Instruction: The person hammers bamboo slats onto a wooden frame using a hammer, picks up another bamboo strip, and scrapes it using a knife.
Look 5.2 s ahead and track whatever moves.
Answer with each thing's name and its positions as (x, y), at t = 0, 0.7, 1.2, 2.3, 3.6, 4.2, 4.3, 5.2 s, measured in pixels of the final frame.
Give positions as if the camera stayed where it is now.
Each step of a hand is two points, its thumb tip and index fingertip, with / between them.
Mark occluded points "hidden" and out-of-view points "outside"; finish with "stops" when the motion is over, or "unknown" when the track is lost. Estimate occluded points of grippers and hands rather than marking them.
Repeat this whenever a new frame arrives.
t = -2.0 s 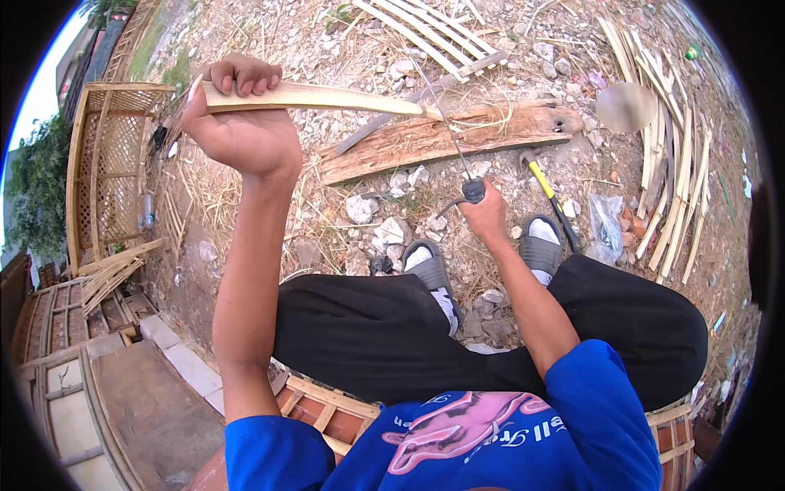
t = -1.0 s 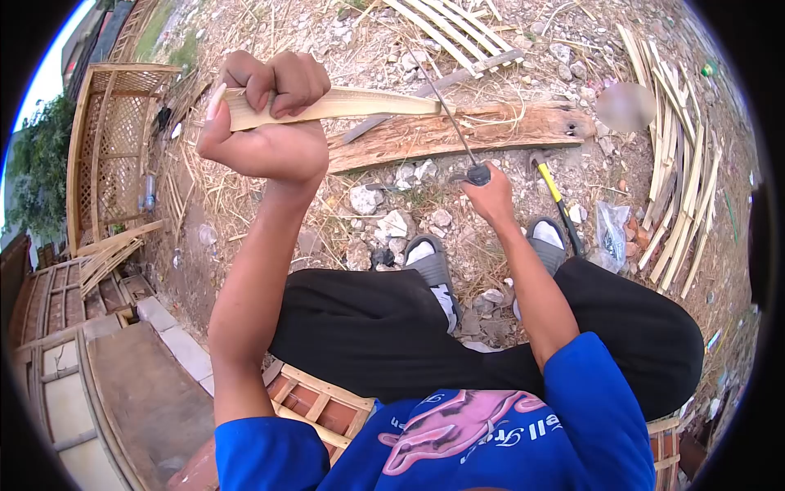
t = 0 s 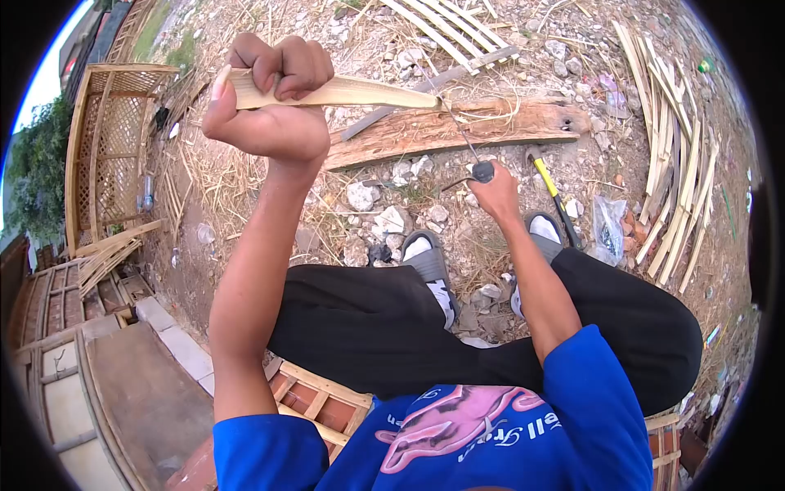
pale bamboo strip: (341, 91) (341, 84) (347, 84) (343, 83) (391, 79) (359, 77) stops
long knife with black handle: (461, 129) (453, 123) (460, 127) (447, 120) (454, 114) (444, 99) (445, 87) (442, 102)
left hand: (223, 84)/(262, 81) (215, 67)/(258, 68) (219, 76)/(259, 75) (215, 70)/(256, 73) (231, 64)/(291, 74) (208, 61)/(271, 79) (217, 63)/(277, 81) (227, 73)/(274, 86)
right hand: (473, 184)/(482, 175) (459, 194)/(468, 187) (476, 196)/(485, 191) (450, 196)/(460, 184) (477, 186)/(484, 176) (460, 173)/(468, 160) (454, 161)/(465, 150) (455, 165)/(464, 159)

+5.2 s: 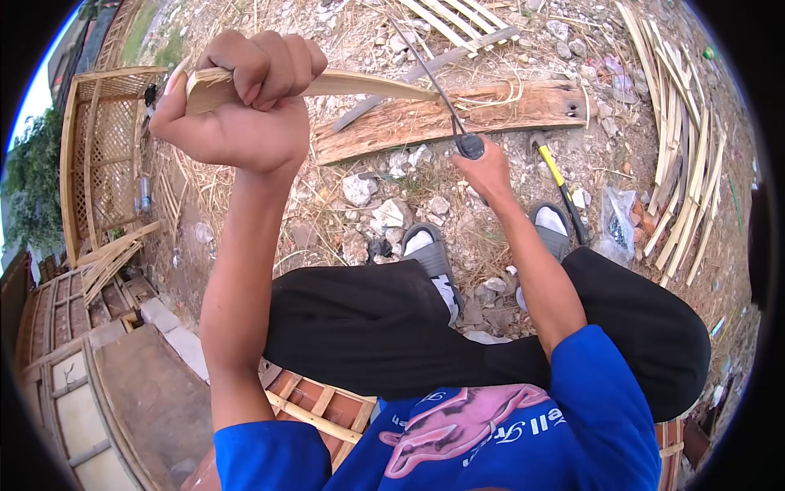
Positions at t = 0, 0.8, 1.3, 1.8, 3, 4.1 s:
pale bamboo strip: (334, 82) (339, 82) (343, 82) (310, 89) (308, 87) (306, 98)
long knife with black handle: (439, 90) (412, 83) (432, 92) (476, 142) (448, 126) (388, 96)
left hand: (171, 95)/(233, 98) (168, 90)/(232, 91) (169, 89)/(238, 89) (161, 95)/(203, 96) (154, 112)/(180, 105) (157, 103)/(195, 127)
right hand: (455, 158)/(465, 151) (441, 163)/(451, 142) (456, 176)/(470, 160) (484, 206)/(488, 203) (458, 206)/(473, 193) (426, 181)/(438, 164)

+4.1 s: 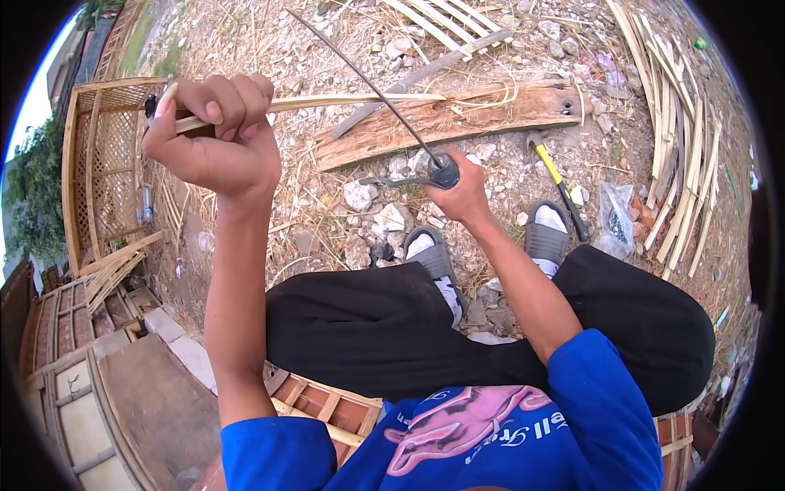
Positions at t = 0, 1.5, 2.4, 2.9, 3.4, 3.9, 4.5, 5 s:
pale bamboo strip: (307, 101) (323, 135) (309, 122) (296, 123) (290, 115) (309, 107) (312, 111) (326, 115)
long knife with black handle: (385, 101) (389, 103) (372, 102) (368, 101) (362, 94) (420, 98) (440, 115) (327, 93)
left hand: (167, 105)/(202, 129) (185, 126)/(239, 140) (182, 117)/(233, 129) (172, 118)/(224, 126) (176, 105)/(229, 117) (183, 105)/(233, 118) (186, 121)/(236, 134) (205, 157)/(255, 159)
right hand: (424, 183)/(436, 166) (421, 175)/(436, 156) (410, 185)/(422, 162) (412, 186)/(424, 160) (414, 182)/(425, 159) (454, 182)/(462, 165) (458, 192)/(469, 180) (396, 185)/(411, 161)

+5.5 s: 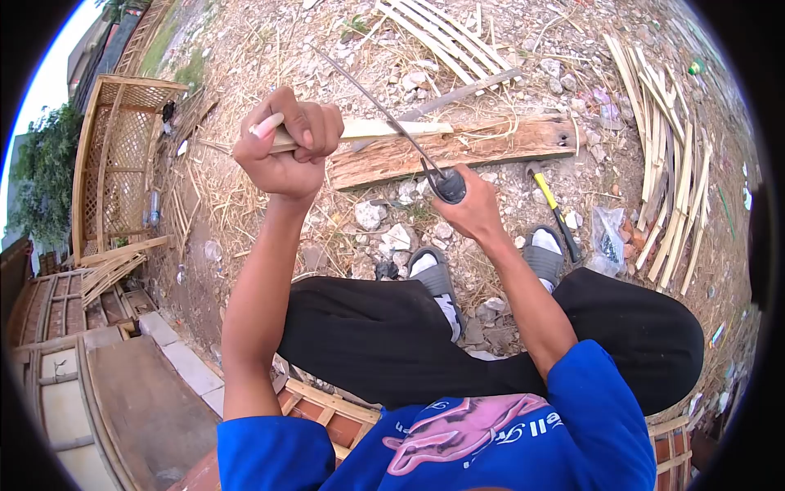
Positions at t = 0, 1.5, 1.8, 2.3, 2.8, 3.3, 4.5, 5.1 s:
pale bamboo strip: (357, 129) (364, 117) (353, 109) (348, 106) (350, 107) (353, 97) (357, 104) (362, 106)
long knife with black handle: (395, 123) (460, 152) (430, 126) (444, 141) (463, 151) (454, 138) (458, 148) (466, 145)
left hand: (264, 122)/(293, 134) (263, 106)/(300, 122) (241, 89)/(280, 97) (231, 82)/(265, 89) (237, 83)/(266, 95) (233, 68)/(261, 80) (243, 76)/(272, 101) (249, 80)/(280, 104)
right hand: (438, 193)/(449, 177) (473, 217)/(482, 211) (445, 206)/(456, 190) (453, 199)/(463, 194) (474, 214)/(483, 209) (469, 201)/(479, 194) (475, 207)/(485, 199) (487, 212)/(496, 202)

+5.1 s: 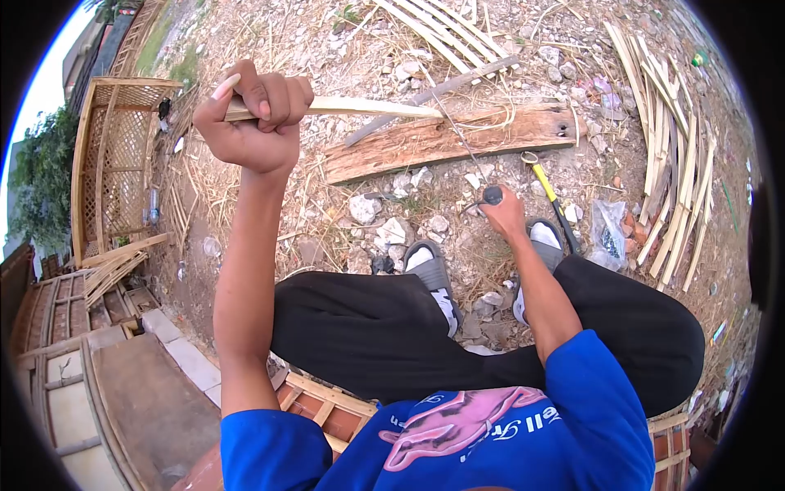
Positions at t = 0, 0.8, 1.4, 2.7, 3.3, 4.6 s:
pale bamboo strip: (335, 106) (330, 106) (328, 120) (365, 126) (350, 119) (333, 132)
long knife with black handle: (461, 136) (453, 140) (438, 143) (433, 123) (360, 94) (395, 113)
left hand: (215, 89)/(249, 110) (213, 87)/(248, 108) (213, 99)/(246, 124) (256, 113)/(290, 153) (216, 116)/(267, 131) (229, 117)/(247, 74)
right hand: (483, 205)/(493, 195) (467, 206)/(476, 197) (456, 208)/(467, 201) (452, 184)/(464, 170) (413, 187)/(424, 163) (442, 192)/(454, 178)

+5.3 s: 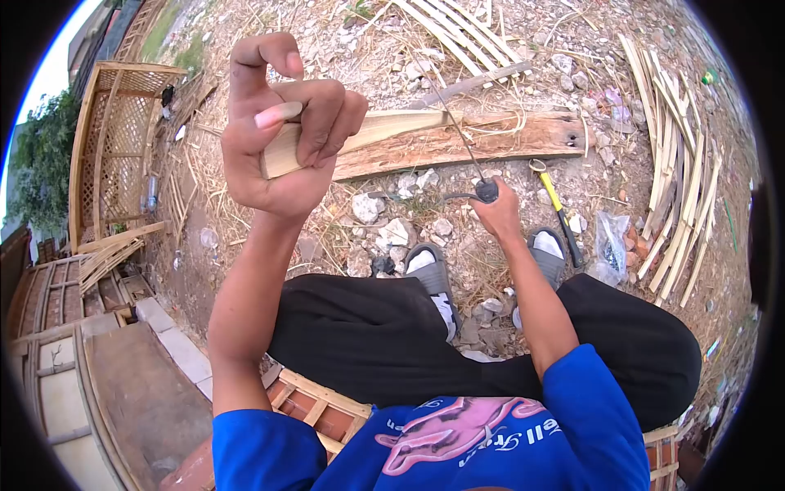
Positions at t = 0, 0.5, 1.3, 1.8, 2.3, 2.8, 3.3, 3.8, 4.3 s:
pale bamboo strip: (372, 128) (397, 119) (388, 127) (395, 134) (378, 147) (360, 135) (386, 133) (394, 146) (427, 140)
long knife with black handle: (456, 128) (362, 98) (449, 132) (342, 93) (386, 114) (414, 132) (401, 113) (431, 138) (427, 106)
left hand: (266, 113)/(288, 60) (282, 122)/(313, 90) (280, 116)/(304, 86) (303, 158)/(318, 133) (278, 146)/(302, 118) (255, 121)/(273, 100) (282, 128)/(294, 106) (292, 128)/(309, 102) (333, 151)/(363, 117)
right hand: (473, 198)/(484, 190) (414, 190)/(431, 166) (467, 210)/(477, 197) (421, 194)/(435, 173) (444, 204)/(457, 186) (455, 213)/(465, 199) (446, 199)/(459, 183) (464, 214)/(476, 201) (455, 190)/(468, 178)

